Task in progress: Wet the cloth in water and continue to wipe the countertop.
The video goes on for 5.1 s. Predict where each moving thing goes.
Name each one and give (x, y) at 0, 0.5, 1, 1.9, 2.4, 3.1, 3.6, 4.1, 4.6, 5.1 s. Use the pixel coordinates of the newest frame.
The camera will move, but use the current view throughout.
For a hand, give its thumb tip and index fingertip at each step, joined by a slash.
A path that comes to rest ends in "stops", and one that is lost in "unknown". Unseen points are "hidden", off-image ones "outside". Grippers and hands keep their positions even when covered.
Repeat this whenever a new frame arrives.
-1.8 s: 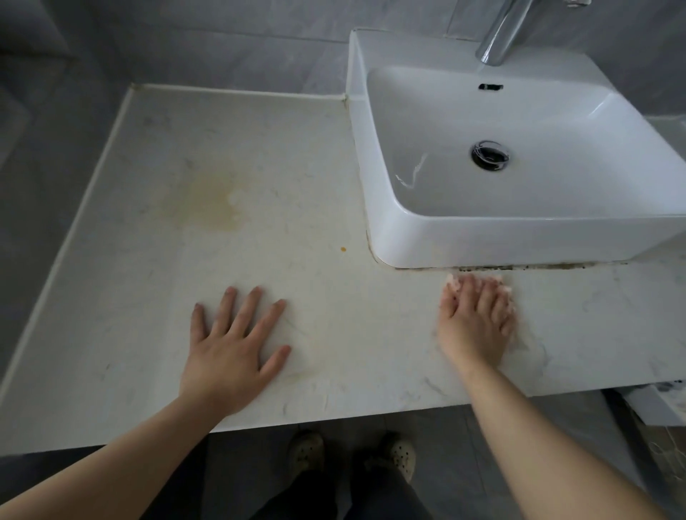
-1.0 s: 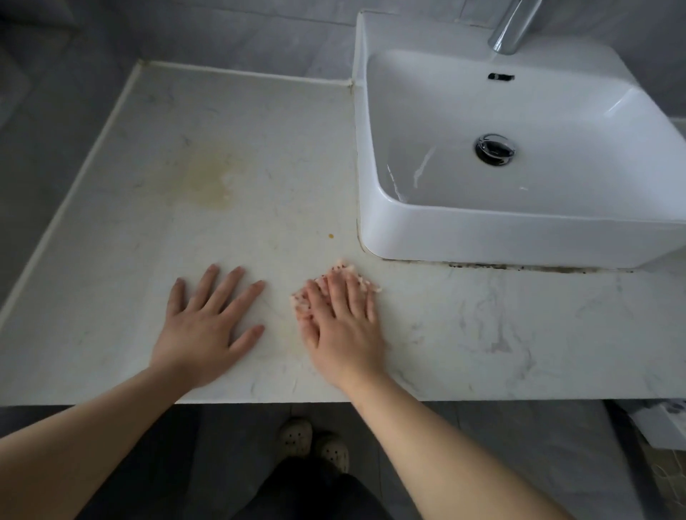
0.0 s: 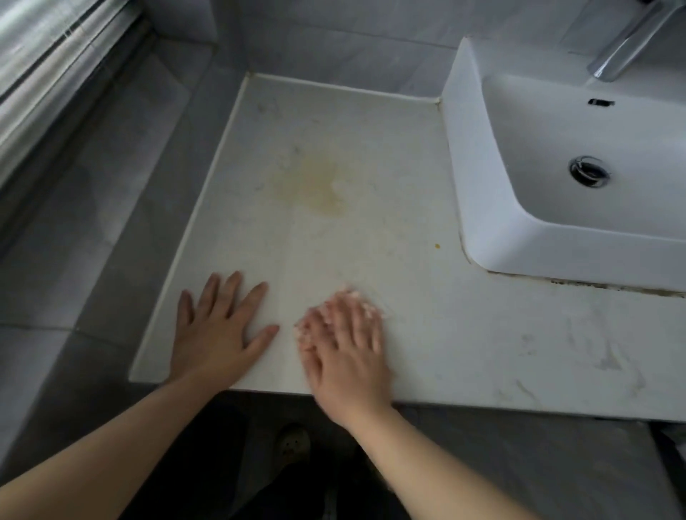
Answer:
pink patterned cloth: (341, 319) (318, 307) (286, 321) (222, 299) (289, 269) (420, 209) (357, 198) (359, 172) (323, 161) (306, 148)
left hand: (271, 321)/(260, 273) (244, 323)/(228, 291) (239, 318)/(225, 292) (211, 376)/(165, 344) (224, 333)/(208, 310) (272, 246)/(235, 214) (270, 245)/(228, 215) (267, 246)/(227, 230) (267, 245)/(226, 229) (254, 245)/(225, 231)
right hand: (310, 348)/(317, 319) (302, 321)/(306, 292) (264, 355)/(265, 321) (199, 311)/(187, 284) (261, 288)/(264, 261) (392, 218)/(400, 207) (338, 208)/(344, 194) (326, 190)/(334, 178) (304, 171)/(310, 155) (275, 162)/(278, 146)

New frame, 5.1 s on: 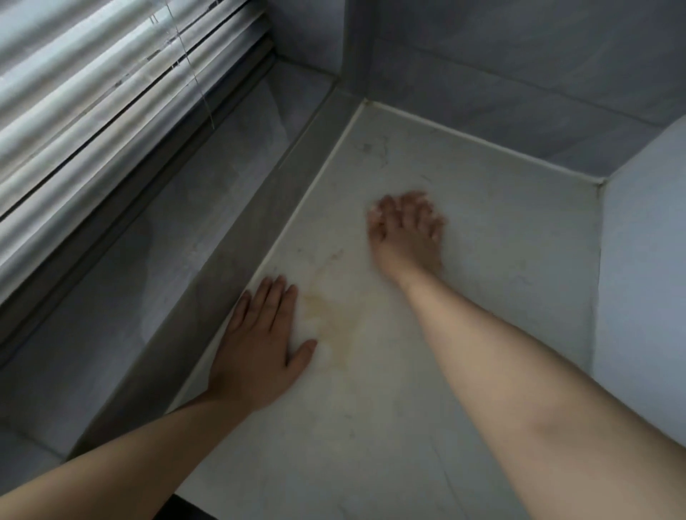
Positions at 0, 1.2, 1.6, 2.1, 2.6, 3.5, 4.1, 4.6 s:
pink patterned cloth: (405, 214) (298, 262) (435, 306) (419, 314) (441, 323) (531, 296) (459, 205) (540, 204)
left hand: (309, 330)/(284, 293) (241, 362)/(249, 342) (266, 362)/(262, 328) (258, 366)/(260, 330) (274, 386)/(267, 348) (365, 326)/(363, 269) (365, 264)/(332, 216) (367, 256)/(323, 222)
right hand: (364, 225)/(373, 202) (261, 279)/(275, 249) (392, 320)/(402, 293) (384, 326)/(398, 295) (392, 347)/(402, 319) (499, 296)/(512, 278) (432, 208)/(447, 189) (501, 193)/(521, 187)

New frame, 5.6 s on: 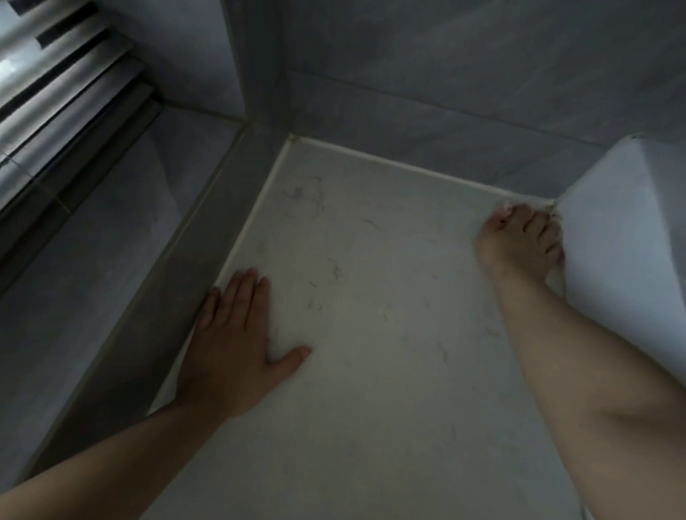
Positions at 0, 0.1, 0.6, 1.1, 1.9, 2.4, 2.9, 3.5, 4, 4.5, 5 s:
pink patterned cloth: (527, 223) (471, 207) (322, 213) (277, 232) (503, 260) (518, 346) (526, 355) (426, 348) (310, 265) (486, 366) (431, 454)
left hand: (307, 334)/(254, 292) (307, 334)/(253, 291) (305, 342)/(255, 291) (237, 324)/(232, 298) (280, 325)/(253, 288) (272, 333)/(254, 302) (262, 421)/(241, 366) (238, 465)/(213, 401) (196, 467)/(166, 410) (216, 465)/(198, 408) (215, 464)/(196, 407)
right hand: (496, 215)/(516, 209) (450, 205)/(470, 194) (312, 221)/(311, 197) (243, 249)/(248, 220) (480, 264)/(489, 244) (487, 350)/(501, 325) (490, 351)/(498, 324) (390, 371)/(404, 333) (268, 288)/(281, 255) (449, 387)/(456, 350) (425, 496)/(425, 442)

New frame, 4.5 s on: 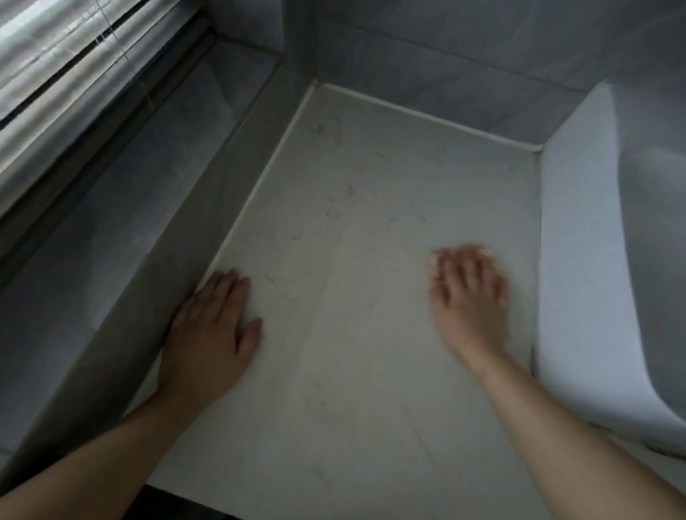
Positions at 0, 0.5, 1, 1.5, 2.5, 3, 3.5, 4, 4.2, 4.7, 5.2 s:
pink patterned cloth: (466, 267) (417, 325) (457, 378) (277, 398) (496, 429) (524, 429) outside outside outside outside outside
left hand: (253, 317)/(237, 283) (253, 316)/(236, 283) (227, 400)/(214, 357) (196, 404)/(195, 366) (394, 442)/(379, 388) (454, 428)/(432, 356) (444, 420)/(425, 359) (441, 419)/(425, 360) (442, 419)/(424, 362) (436, 415)/(416, 367) (451, 413)/(425, 371)
right hand: (435, 281)/(443, 260) (410, 350)/(413, 321) (417, 396)/(432, 361) (258, 438)/(267, 393) (473, 455)/(474, 398) (514, 446)/(519, 416) outside (642, 376)/(654, 397) (671, 361)/outside outside outside

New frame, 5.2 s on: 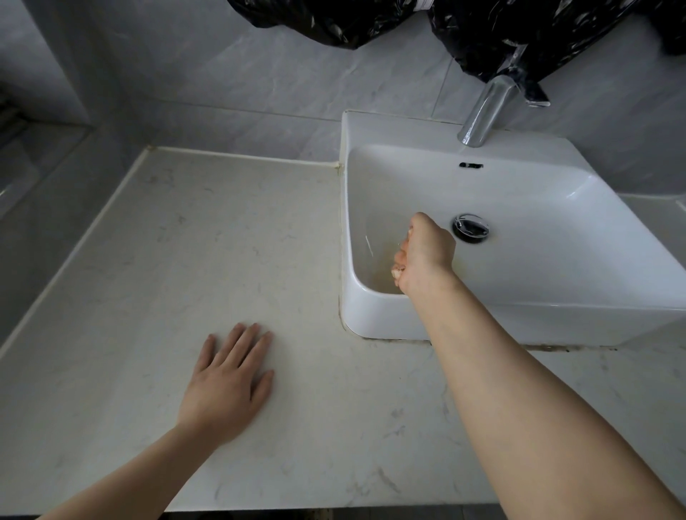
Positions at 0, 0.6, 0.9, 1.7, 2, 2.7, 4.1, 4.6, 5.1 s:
pink patterned cloth: (402, 266) (278, 356) (252, 359) (267, 300) (287, 244) (290, 209) (283, 225) (207, 237) (171, 293)
left hand: (267, 360)/(261, 342) (233, 361)/(225, 338) (212, 367)/(211, 339) (170, 317)/(167, 277) (172, 311)/(166, 280) (155, 277)/(128, 252) (152, 279)/(129, 255) (41, 385)/(40, 367) outside
right hand: (411, 236)/(416, 237) (264, 333)/(252, 323) (281, 341)/(274, 317) (224, 344)/(233, 312) (239, 254)/(266, 233) (271, 206)/(280, 194) (250, 240)/(258, 222) (170, 245)/(183, 223) (139, 323)/(134, 292)

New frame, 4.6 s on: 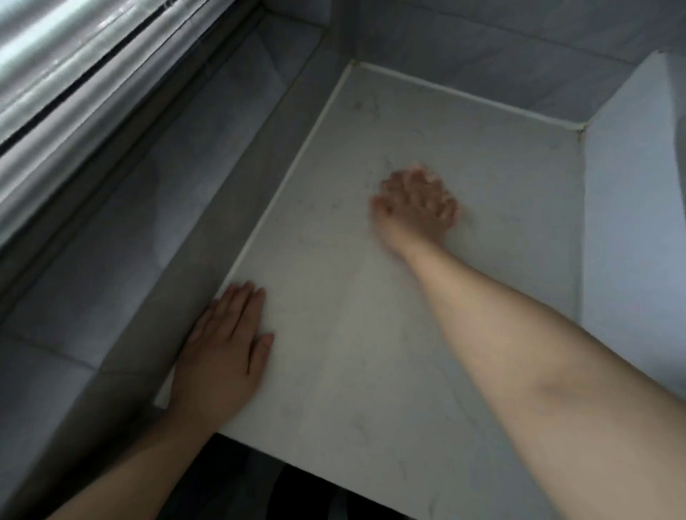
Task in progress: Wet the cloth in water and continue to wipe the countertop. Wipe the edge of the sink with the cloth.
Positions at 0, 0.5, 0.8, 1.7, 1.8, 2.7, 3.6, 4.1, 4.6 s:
pink patterned cloth: (418, 194) (383, 256) (338, 380) (491, 408) (576, 401) outside outside outside hidden
left hand: (267, 324)/(254, 295) (228, 379)/(222, 341) (249, 378)/(237, 342) (424, 412)/(421, 369) (448, 407)/(440, 363) (551, 435)/(524, 377) (571, 412)/(555, 379) outside outside
right hand: (379, 195)/(391, 169) (346, 280)/(342, 242) (310, 432)/(297, 382) (463, 426)/(466, 378) (529, 417)/(527, 367) outside outside outside outside

